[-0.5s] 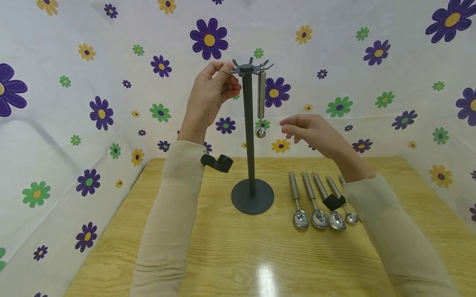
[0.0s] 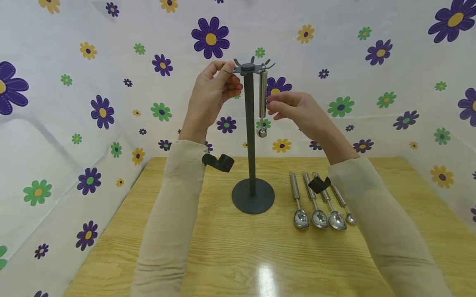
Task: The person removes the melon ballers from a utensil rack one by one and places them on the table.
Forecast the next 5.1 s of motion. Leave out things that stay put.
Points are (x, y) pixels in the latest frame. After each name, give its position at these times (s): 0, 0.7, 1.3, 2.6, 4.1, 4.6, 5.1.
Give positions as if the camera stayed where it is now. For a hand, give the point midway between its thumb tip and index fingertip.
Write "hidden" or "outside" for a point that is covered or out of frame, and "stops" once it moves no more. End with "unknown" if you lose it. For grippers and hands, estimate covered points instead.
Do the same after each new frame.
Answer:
small steel melon baller: (263, 103) (260, 105) (278, 96) (353, 144) (384, 188) (383, 193) (382, 195)
right hand: (269, 105) (258, 98) (274, 91) (345, 133) (373, 174) (372, 178) (371, 182)

